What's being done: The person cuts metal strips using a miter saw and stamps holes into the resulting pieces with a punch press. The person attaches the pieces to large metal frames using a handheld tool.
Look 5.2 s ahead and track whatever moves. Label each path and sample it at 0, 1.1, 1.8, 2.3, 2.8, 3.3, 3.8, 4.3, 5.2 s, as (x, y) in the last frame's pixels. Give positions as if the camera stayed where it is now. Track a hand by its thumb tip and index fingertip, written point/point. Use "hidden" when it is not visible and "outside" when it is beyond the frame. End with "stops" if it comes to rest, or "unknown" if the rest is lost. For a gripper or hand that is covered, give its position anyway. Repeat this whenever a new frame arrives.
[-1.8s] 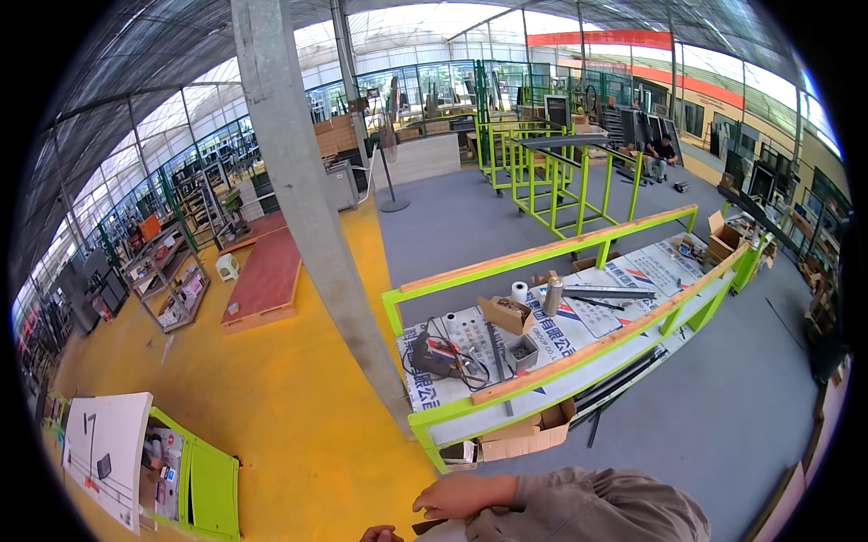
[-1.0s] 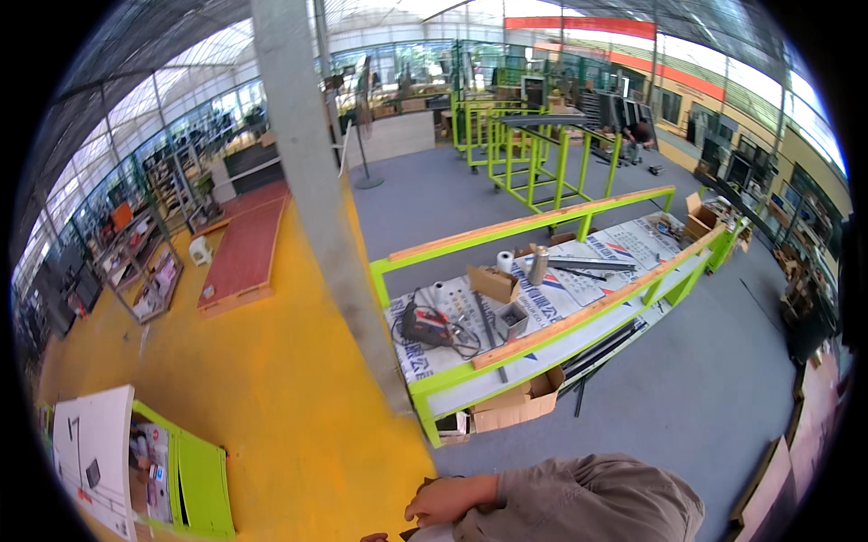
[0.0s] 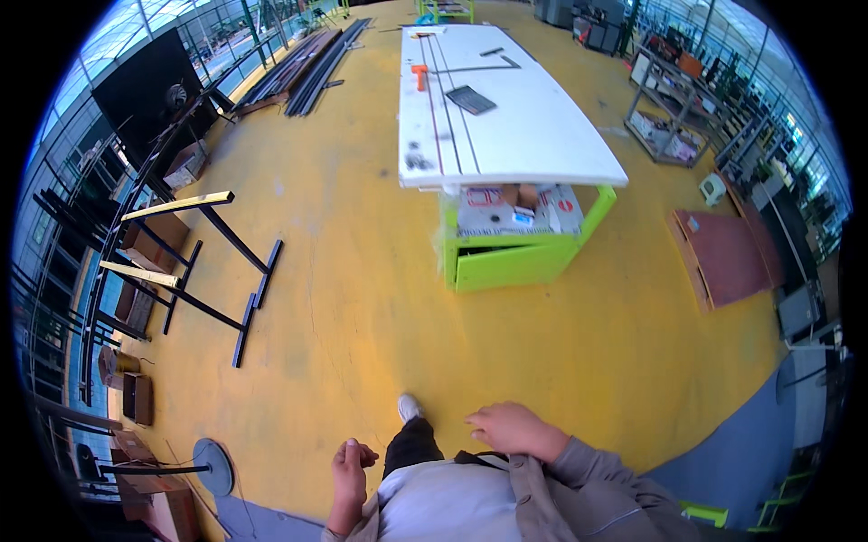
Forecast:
left hand: (353, 440)/(365, 450) (351, 241)/(360, 257) (242, 206)/(245, 206) (221, 208)/(229, 213) (180, 352)/(189, 349) (134, 390)/(135, 390) (108, 375)/(111, 375) (86, 395)/(87, 394) (127, 367)/(132, 377)
right hand: (477, 433)/(473, 422) (434, 254)/(432, 251) (313, 177)/(316, 177) (256, 176)/(257, 179) (186, 303)/(191, 310) (146, 346)/(149, 350) (111, 353)/(115, 356) (89, 361)/(91, 363) (143, 397)/(143, 395)

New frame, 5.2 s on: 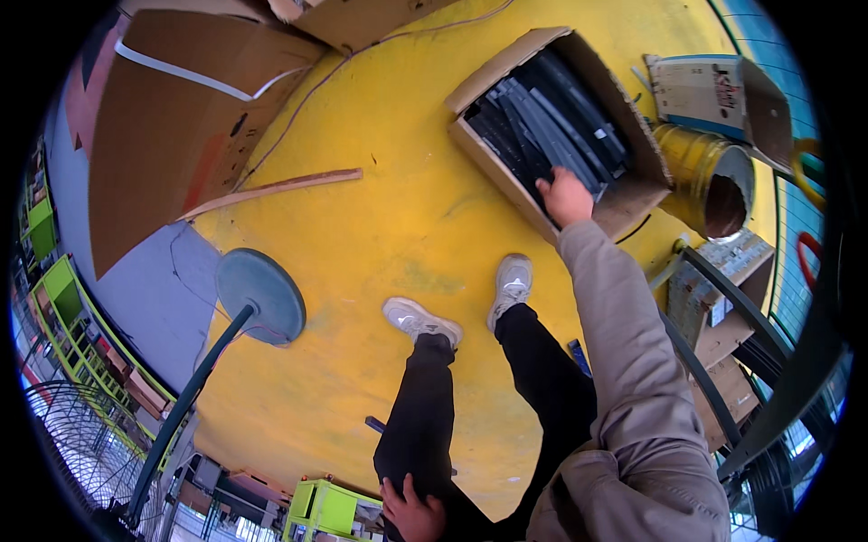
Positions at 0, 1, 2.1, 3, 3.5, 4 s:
black metal strip: hidden (579, 202) outside outside outside outside
left hand: (430, 499)/(407, 479) (409, 493)/(383, 472) outside outside outside outside
right hand: (542, 181)/(556, 171) (558, 183)/(569, 178) outside outside outside outside

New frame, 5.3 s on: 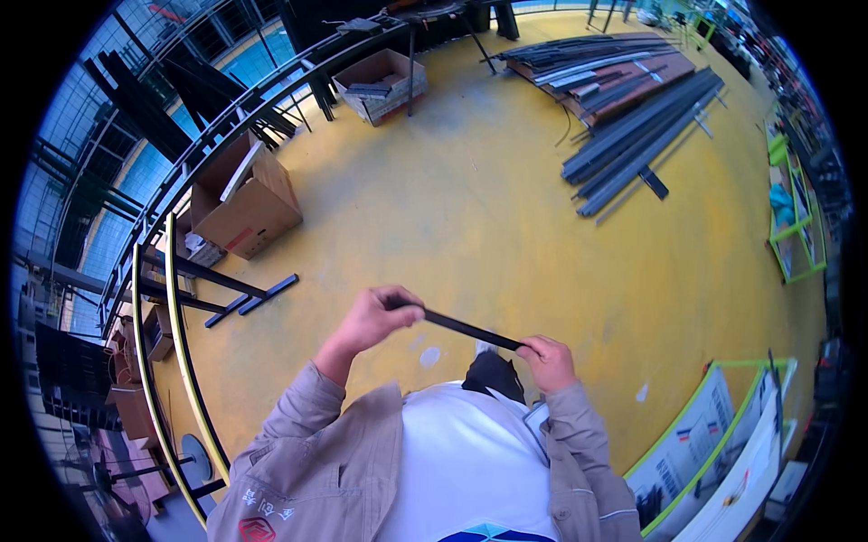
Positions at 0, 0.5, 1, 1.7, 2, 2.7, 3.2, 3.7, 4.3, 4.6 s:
black metal strip: (465, 328) (453, 87) (471, 36) (455, 10) (449, 6) (425, 12) (416, 11) stops
left hand: (421, 313)/(420, 312) (453, 107)/(456, 117) (453, 43)/(447, 47) (444, 14)/(447, 18) (438, 6)/(437, 10) (412, 14)/(411, 13) (405, 12)/(408, 16) stops
right hand: (520, 351)/(522, 345) (459, 134)/(455, 146) (500, 26)/(500, 29) (468, 1)/(468, 5) (463, 0)/(466, 5) (444, 9)/(444, 9) (433, 7)/(432, 6) stops

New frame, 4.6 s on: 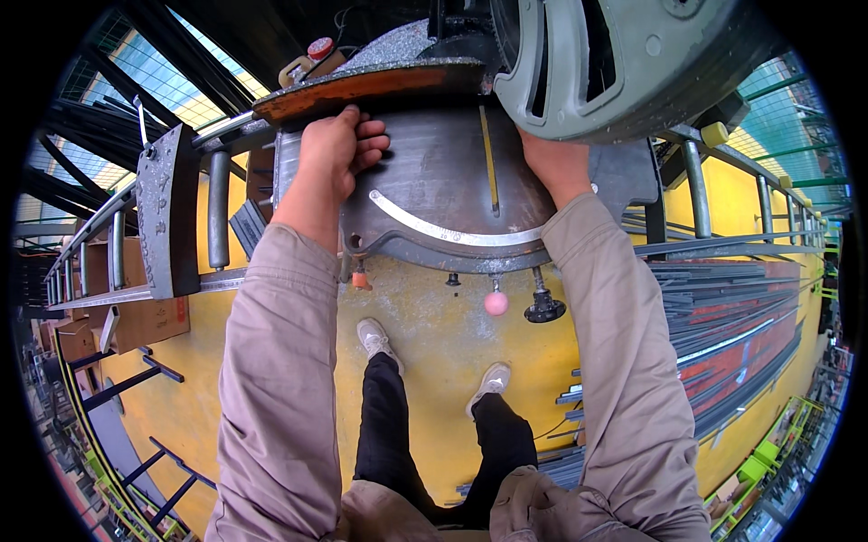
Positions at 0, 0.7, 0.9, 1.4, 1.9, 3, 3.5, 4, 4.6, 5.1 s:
black metal strip: (434, 104) (435, 105) (426, 110) (440, 115) (432, 114) (415, 115) stops
gray-green miter saw head with lever handle: (620, 51) (620, 51) (620, 51) (620, 51) (620, 51) (565, 82) hidden outside stops
left hand: (351, 107)/(366, 117) (353, 108)/(368, 118) (356, 112)/(369, 123) (377, 118)/(388, 128) (369, 120)/(380, 129) (368, 116)/(378, 123) (366, 117)/(377, 123) (357, 114)/(369, 124) stops
right hand: (528, 117)/(527, 116) (581, 125)/(580, 118) (716, 77)/(707, 81) outside unknown

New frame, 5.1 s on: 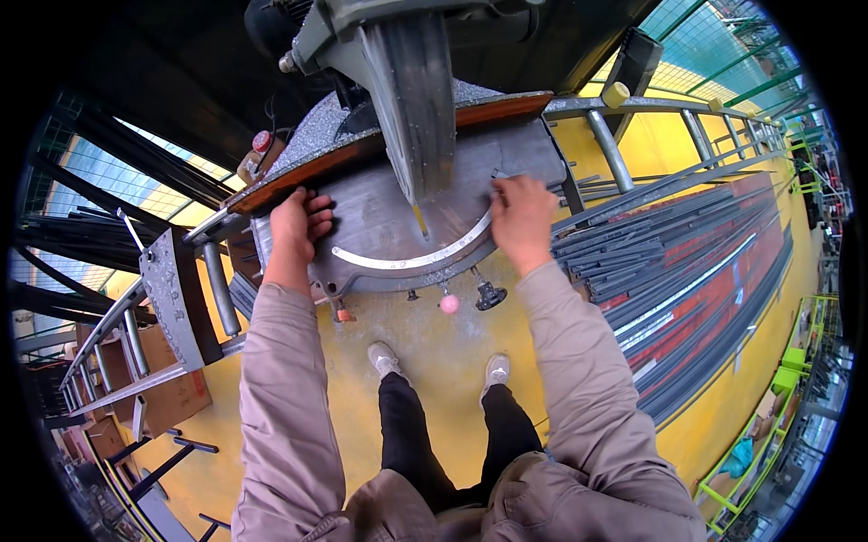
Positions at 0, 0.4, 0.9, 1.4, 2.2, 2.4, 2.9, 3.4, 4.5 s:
black metal strip: (351, 171) (349, 174) (350, 172) (361, 187) (368, 181) (375, 165) (373, 159) (369, 161) (364, 163)
left hand: (302, 187)/(314, 192) (304, 192)/(317, 194) (306, 189)/(318, 191) (291, 191)/(310, 200) (290, 192)/(304, 200) (305, 181)/(321, 189) (297, 188)/(305, 190) (292, 195)/(282, 198) (293, 193)/(282, 200)
right hand: (496, 197)/(497, 184) (405, 174)/(407, 159) (399, 163)/(396, 154) (416, 183)/(421, 182) (431, 175)/(431, 173) (445, 147)/(447, 142) (437, 143)/(448, 138) (432, 145)/(438, 143) (432, 144)/(436, 139)

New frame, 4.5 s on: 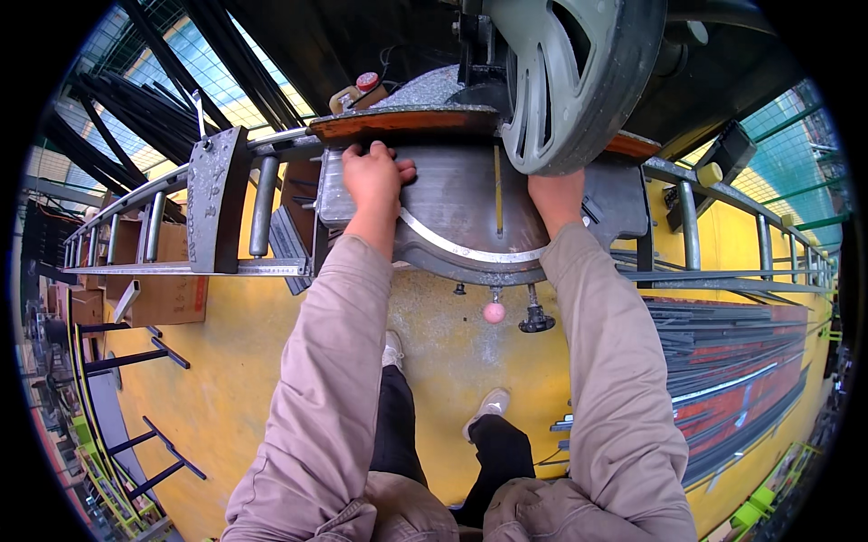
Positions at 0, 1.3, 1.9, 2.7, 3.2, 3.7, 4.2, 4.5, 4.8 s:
left hand: (379, 140)/(363, 144) (404, 145)/(392, 132) (390, 140)/(393, 128) (376, 152)/(367, 150) (370, 152)/(367, 149) (366, 153)/(365, 151) (415, 144)/(425, 153) stops
right hand: (533, 149)/(538, 146) (491, 138)/(499, 122) (500, 147)/(506, 137) (537, 154)/(541, 150) (534, 151)/(539, 153) (533, 153)/(537, 155) (557, 161)/(559, 159) unknown

